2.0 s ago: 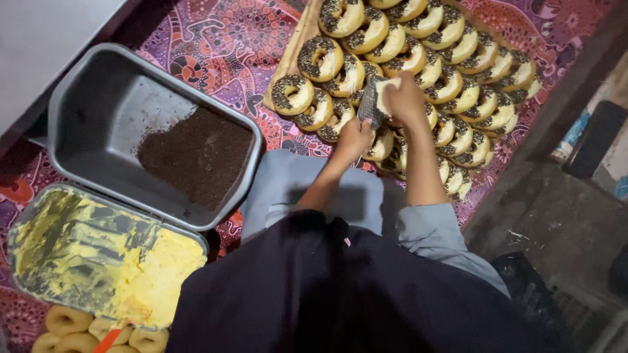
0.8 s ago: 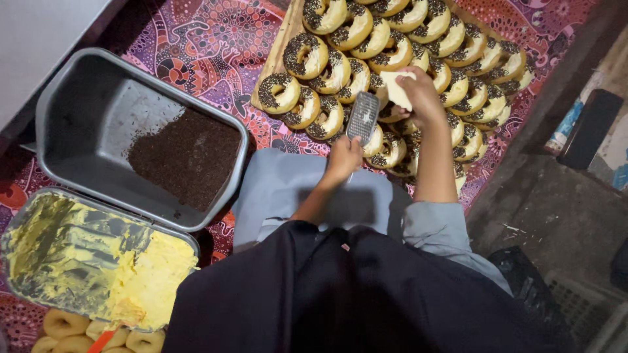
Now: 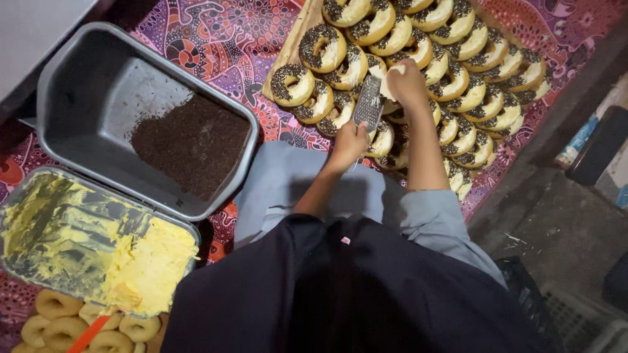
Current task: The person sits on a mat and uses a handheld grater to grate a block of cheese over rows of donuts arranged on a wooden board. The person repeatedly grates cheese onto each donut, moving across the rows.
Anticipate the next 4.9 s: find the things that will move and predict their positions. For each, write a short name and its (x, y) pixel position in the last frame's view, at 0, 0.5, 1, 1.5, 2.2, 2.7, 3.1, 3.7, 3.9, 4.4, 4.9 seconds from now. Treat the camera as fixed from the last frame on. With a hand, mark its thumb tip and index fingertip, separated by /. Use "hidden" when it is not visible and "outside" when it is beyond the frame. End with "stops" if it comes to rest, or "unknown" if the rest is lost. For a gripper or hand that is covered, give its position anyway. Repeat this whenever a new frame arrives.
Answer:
metal handheld grater: (368, 104) (360, 125) (377, 126) (381, 120) (375, 138) (395, 130) (390, 127) (405, 145) (408, 132) (400, 164) (422, 136)
pale cheese block: (391, 81) (401, 92) (423, 110) (405, 114) (415, 118) (422, 121) (428, 124) (439, 129) (424, 129) (433, 131) (443, 134)
left hand: (365, 121)/(364, 137) (358, 144)/(356, 157) (371, 145)/(369, 155) (377, 138)/(375, 149) (370, 154)/(365, 166) (389, 149)/(384, 162) (392, 143)/(387, 157) (397, 164)/(389, 175) (406, 151)/(399, 164) (393, 178)/(388, 188) (417, 152)/(410, 163)
right hand: (393, 70)/(396, 64) (403, 79)/(404, 73) (430, 99)/(423, 96) (407, 105)/(416, 93) (393, 91)/(402, 85) (426, 112)/(433, 102) (410, 100)/(417, 99) (445, 120)/(449, 114) (428, 124)/(436, 121) (420, 114)/(429, 111) (448, 128)/(455, 120)

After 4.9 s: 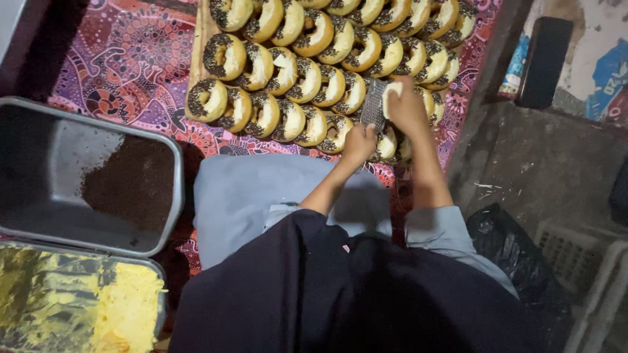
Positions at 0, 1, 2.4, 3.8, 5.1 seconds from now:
metal handheld grater: (374, 106) (349, 147) (314, 161) (323, 159) (354, 173)
pale cheese block: (391, 98) (391, 89) hidden (347, 90) (444, 130)
left hand: (373, 124)/(371, 136) (343, 168)/(344, 179) (306, 181)/(307, 187) (310, 178)/(308, 185) (346, 186)/(343, 196)
right hand: (394, 91)/(401, 80) (399, 77)/(393, 72) (313, 59)/(315, 61) (341, 61)/(332, 63) (453, 122)/(434, 130)

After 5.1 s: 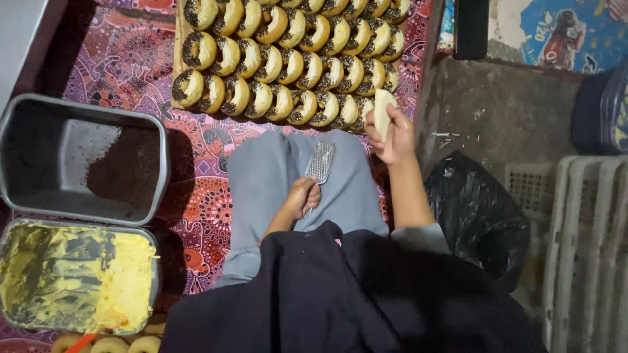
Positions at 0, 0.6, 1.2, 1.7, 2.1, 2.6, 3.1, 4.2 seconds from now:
metal handheld grater: (320, 164) (321, 161) (361, 104) (370, 99) (371, 100) (371, 111) (376, 133) (396, 150)
pale cheese block: (383, 113) (379, 121) (380, 89) (376, 84) (376, 84) (376, 85) (400, 82) (417, 89)
left hand: (314, 177)/(311, 186) (312, 175)/(310, 183) (359, 119)/(358, 130) (372, 112)/(371, 120) (374, 113)/(372, 122) (373, 126)/(371, 135) (374, 149)/(372, 166) (392, 169)/(392, 173)
right hand: (390, 105)/(373, 114) (392, 112)/(383, 108) (379, 89)/(381, 80) (379, 90)/(377, 73) (375, 93)/(378, 76) (375, 94)/(377, 77) (395, 97)/(395, 76) (411, 99)/(412, 81)

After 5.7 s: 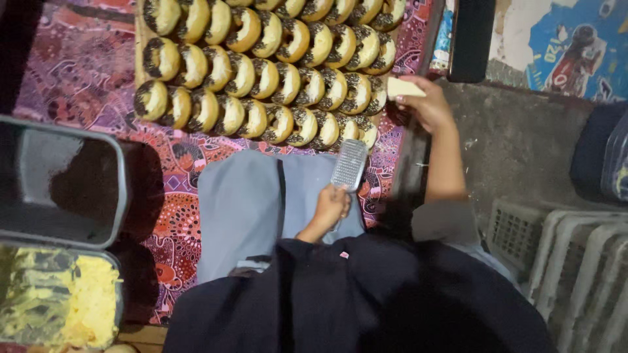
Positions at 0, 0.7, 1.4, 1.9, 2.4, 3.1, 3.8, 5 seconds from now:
metal handheld grater: (348, 166) outside outside (190, 33) outside outside (207, 38) (155, 109)
pale cheese block: (404, 89) outside outside outside outside outside outside (237, 82)
left hand: (344, 185)/(345, 194) (172, 22)/(180, 36) (169, 15)/(178, 26) (192, 58)/(197, 61) (185, 12)/(194, 28) (193, 2)/(201, 20) (209, 62)/(214, 75) (170, 129)/(172, 143)
right hand: (397, 100)/(397, 81) outside outside outside outside outside outside (239, 95)/(241, 63)

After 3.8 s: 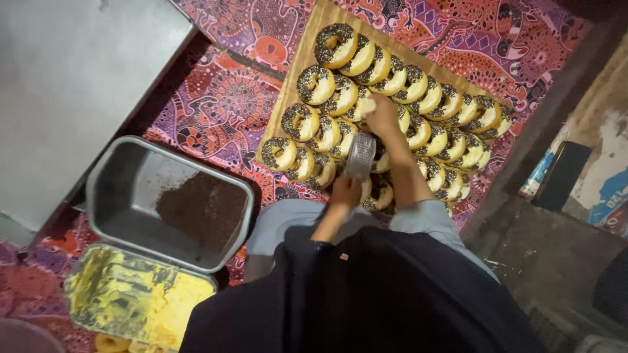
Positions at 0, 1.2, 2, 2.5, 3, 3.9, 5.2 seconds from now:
metal handheld grater: (360, 157) (355, 249) (368, 250) (372, 221) (396, 159) (393, 184) (290, 106)
pale cheese block: (365, 107) (435, 242) (443, 243) (450, 231) (426, 173) (404, 148) (448, 160)
left hand: (357, 177)/(355, 186) (356, 263)/(354, 276) (368, 265)/(366, 275) (370, 237)/(372, 247) (392, 181)/(392, 189) (390, 208)/(390, 211) (289, 124)/(284, 128)
right hand: (368, 112)/(371, 96) (439, 257)/(441, 226) (447, 258)/(446, 232) (452, 244)/(451, 223) (420, 183)/(427, 165) (404, 156)/(411, 137) (444, 165)/(447, 151)

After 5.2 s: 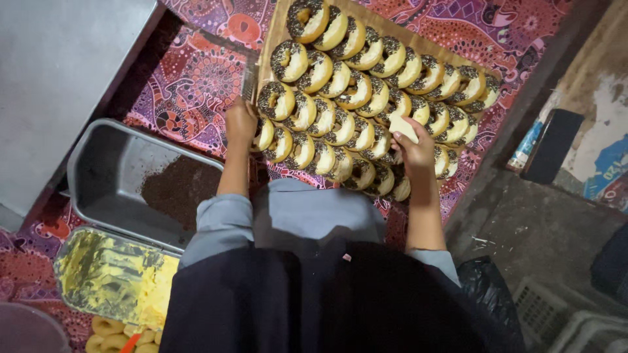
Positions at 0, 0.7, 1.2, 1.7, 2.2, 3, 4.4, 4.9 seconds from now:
metal handheld grater: (249, 83) (368, 118) (364, 141) (382, 143) (379, 156) (359, 198) (384, 163) (407, 150)
pale cheese block: (402, 127) (377, 112) (373, 115) (406, 134) (386, 137) (408, 199) (398, 132) (418, 142)
left hand: (250, 102)/(247, 106) (367, 140)/(360, 147) (363, 158)/(361, 164) (377, 165)/(375, 170) (379, 176)/(375, 184) (354, 216)/(352, 227) (382, 180)/(379, 187) (404, 169)/(400, 174)
right hand: (398, 134)/(401, 119) (380, 123)/(384, 101) (374, 123)/(381, 107) (401, 141)/(408, 123) (385, 147)/(393, 129) (410, 201)/(411, 188) (398, 142)/(407, 123) (422, 156)/(427, 134)

